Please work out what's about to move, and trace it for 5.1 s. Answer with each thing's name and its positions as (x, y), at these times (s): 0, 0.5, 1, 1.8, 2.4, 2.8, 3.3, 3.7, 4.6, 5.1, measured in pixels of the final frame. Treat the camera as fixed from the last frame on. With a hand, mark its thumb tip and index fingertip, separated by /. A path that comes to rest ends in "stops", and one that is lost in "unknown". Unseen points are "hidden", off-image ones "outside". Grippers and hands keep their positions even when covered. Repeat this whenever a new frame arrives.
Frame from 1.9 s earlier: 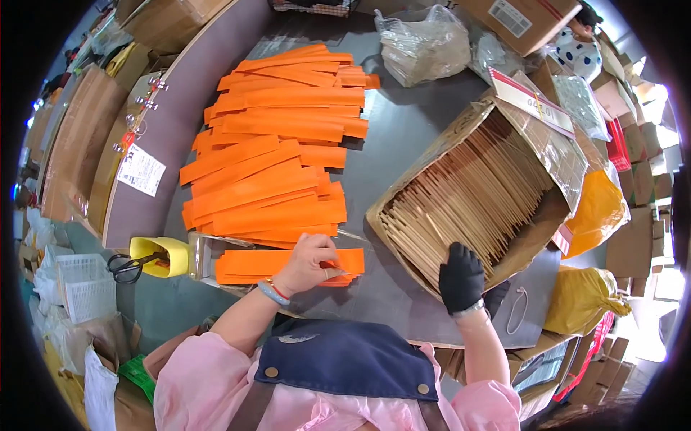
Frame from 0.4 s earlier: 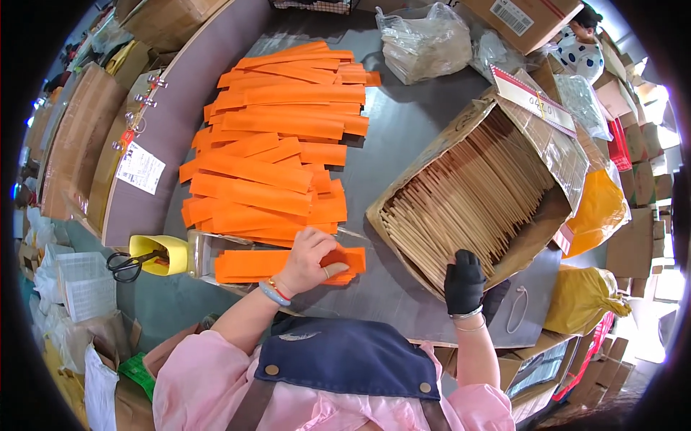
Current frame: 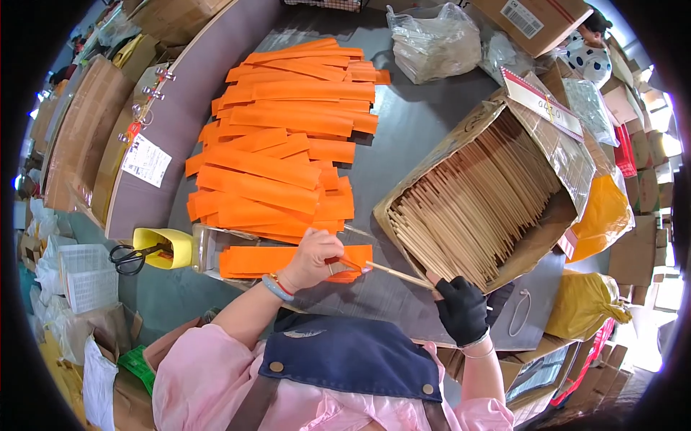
orange sleeve: (294, 260) (302, 255) (269, 179) (269, 179) (269, 179) (269, 179) hidden hidden hidden hidden
orange sleeve: hidden hidden (293, 262) (294, 260) (321, 267) (253, 142) stops
orange sleeve: hidden hidden hidden hidden hidden (292, 263) (293, 262) (312, 271) (271, 175) (271, 175)
pair of wooden chopsticks: (416, 280) (390, 272) hidden hidden hidden hidden hidden hidden hidden hidden
left hand: (346, 268)/(341, 261) (359, 280)/(359, 270) (349, 267)/(349, 250) (352, 274)/(343, 263) (366, 284)/(370, 279) (352, 264)/(351, 242) (347, 270)/(341, 259) (357, 282)/(355, 273) (354, 267)/(347, 249) (346, 269)/(341, 262)
right hand: (437, 294)/(432, 276) (427, 280)/(434, 253) (451, 263)/(455, 252) (444, 296)/(440, 281) (395, 294)/(404, 255) (451, 264)/(457, 254) (443, 280)/(441, 268) (407, 288)/(405, 276) (442, 267)/(446, 263) (425, 295)/(423, 280)

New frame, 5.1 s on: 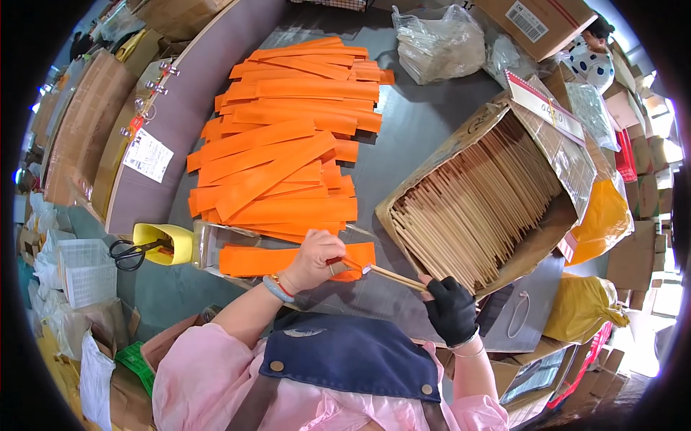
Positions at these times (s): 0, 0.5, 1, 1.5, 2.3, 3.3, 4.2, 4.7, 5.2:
orange sleeve: (294, 260) (300, 256) (286, 192) (286, 192) (286, 192) (286, 192) hidden hidden hidden
orange sleeve: hidden hidden (291, 263) (293, 261) (300, 267) (299, 260) (278, 195) stops
pair of wooden chopsticks: (418, 286) (388, 274) hidden hidden hidden hidden hidden hidden hidden
pair of wooden chopsticks: hidden hidden hidden hidden hidden hidden hidden (454, 262) (422, 291)
left hand: (346, 268)/(342, 261) (360, 277)/(361, 272) (353, 270)/(351, 250) (353, 272)/(345, 260) (354, 269)/(352, 259) (348, 272)/(349, 263) (346, 258)/(345, 237) (347, 267)/(340, 256) (349, 269)/(343, 263)
right hand: (425, 294)/(423, 279) (431, 277)/(437, 253) (438, 270)/(442, 261) (441, 286)/(441, 279) (444, 297)/(443, 293) (474, 297)/(473, 298) (445, 269)/(454, 257) (457, 270)/(459, 266) (436, 301)/(437, 293)

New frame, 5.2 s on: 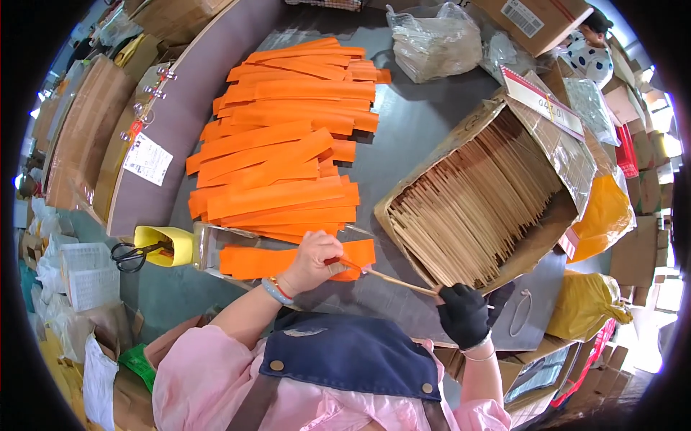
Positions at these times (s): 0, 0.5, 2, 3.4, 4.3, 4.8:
orange sleeve: (294, 261) (318, 237) (281, 201) hidden hidden hidden
orange sleeve: hidden hidden (312, 269) (278, 186) hidden hidden
orange sleeve: hidden hidden hidden (292, 262) (279, 186) (279, 186)
left hand: (348, 269)/(342, 262) (356, 251)/(359, 237) (359, 282)/(357, 273) (346, 272)/(339, 262) (350, 264)/(350, 244) (354, 273)/(346, 253)
right hand: (436, 299)/(436, 291) (412, 277)/(423, 250) (413, 288)/(411, 278) (440, 289)/(439, 283) (437, 265)/(443, 254) (436, 260)/(441, 257)

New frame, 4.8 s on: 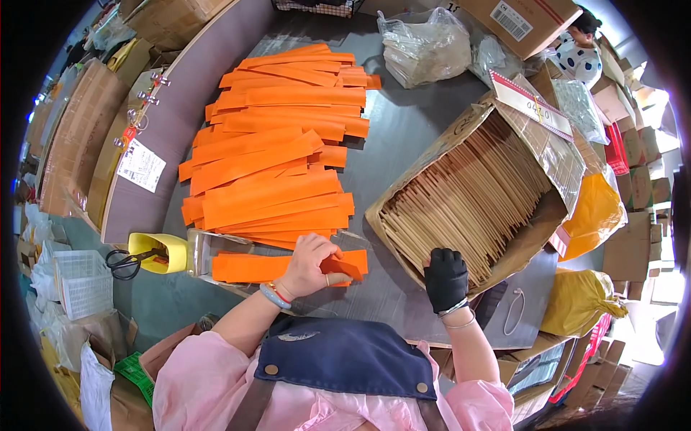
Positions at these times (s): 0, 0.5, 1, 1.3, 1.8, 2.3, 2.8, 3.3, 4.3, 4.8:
orange sleeve: (286, 267) (288, 266) (289, 267) (290, 268) (290, 268) (303, 264) (255, 193) stops
orange sleeve: hidden hidden hidden hidden hidden hidden (283, 269) (286, 271) (286, 268) (314, 249)
pair of wooden chopsticks: hidden hidden hidden hidden (417, 284) (387, 276) hidden hidden hidden hidden
left hand: (348, 277)/(338, 258) (339, 275)/(335, 266) (342, 272)/(335, 264) (345, 272)/(336, 263) (345, 271)/(335, 261) (353, 279)/(359, 273) (342, 271)/(343, 248) (339, 268)/(335, 257) (343, 275)/(340, 268) (354, 269)/(360, 257)
right hand: (428, 262)/(432, 259) (418, 270)/(429, 264) (422, 274)/(428, 267) (426, 272)/(432, 267) (427, 293)/(421, 275) (426, 277)/(434, 250) (430, 256)/(446, 229) (428, 262)/(432, 255) (410, 295)/(407, 288) (405, 279)/(415, 249)

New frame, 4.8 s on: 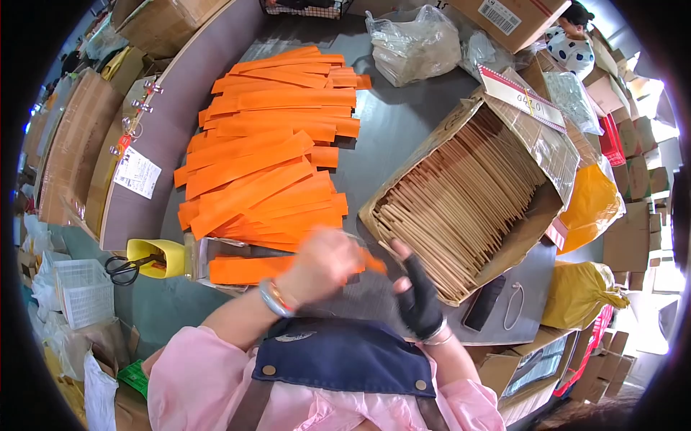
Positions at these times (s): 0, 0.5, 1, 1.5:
orange sleeve: (311, 249) (254, 166) stops
orange sleeve: hidden (281, 269) (282, 269) (295, 273)
pair of wooden chopsticks: hidden hidden (428, 272) (376, 279)
left hand: (351, 268)/(357, 255) (344, 268)/(340, 250) (340, 276)/(333, 267) (346, 284)/(343, 276)
right hand: (402, 277)/(411, 247) (438, 264)/(440, 254) (433, 280)/(431, 270) (418, 275)/(422, 256)

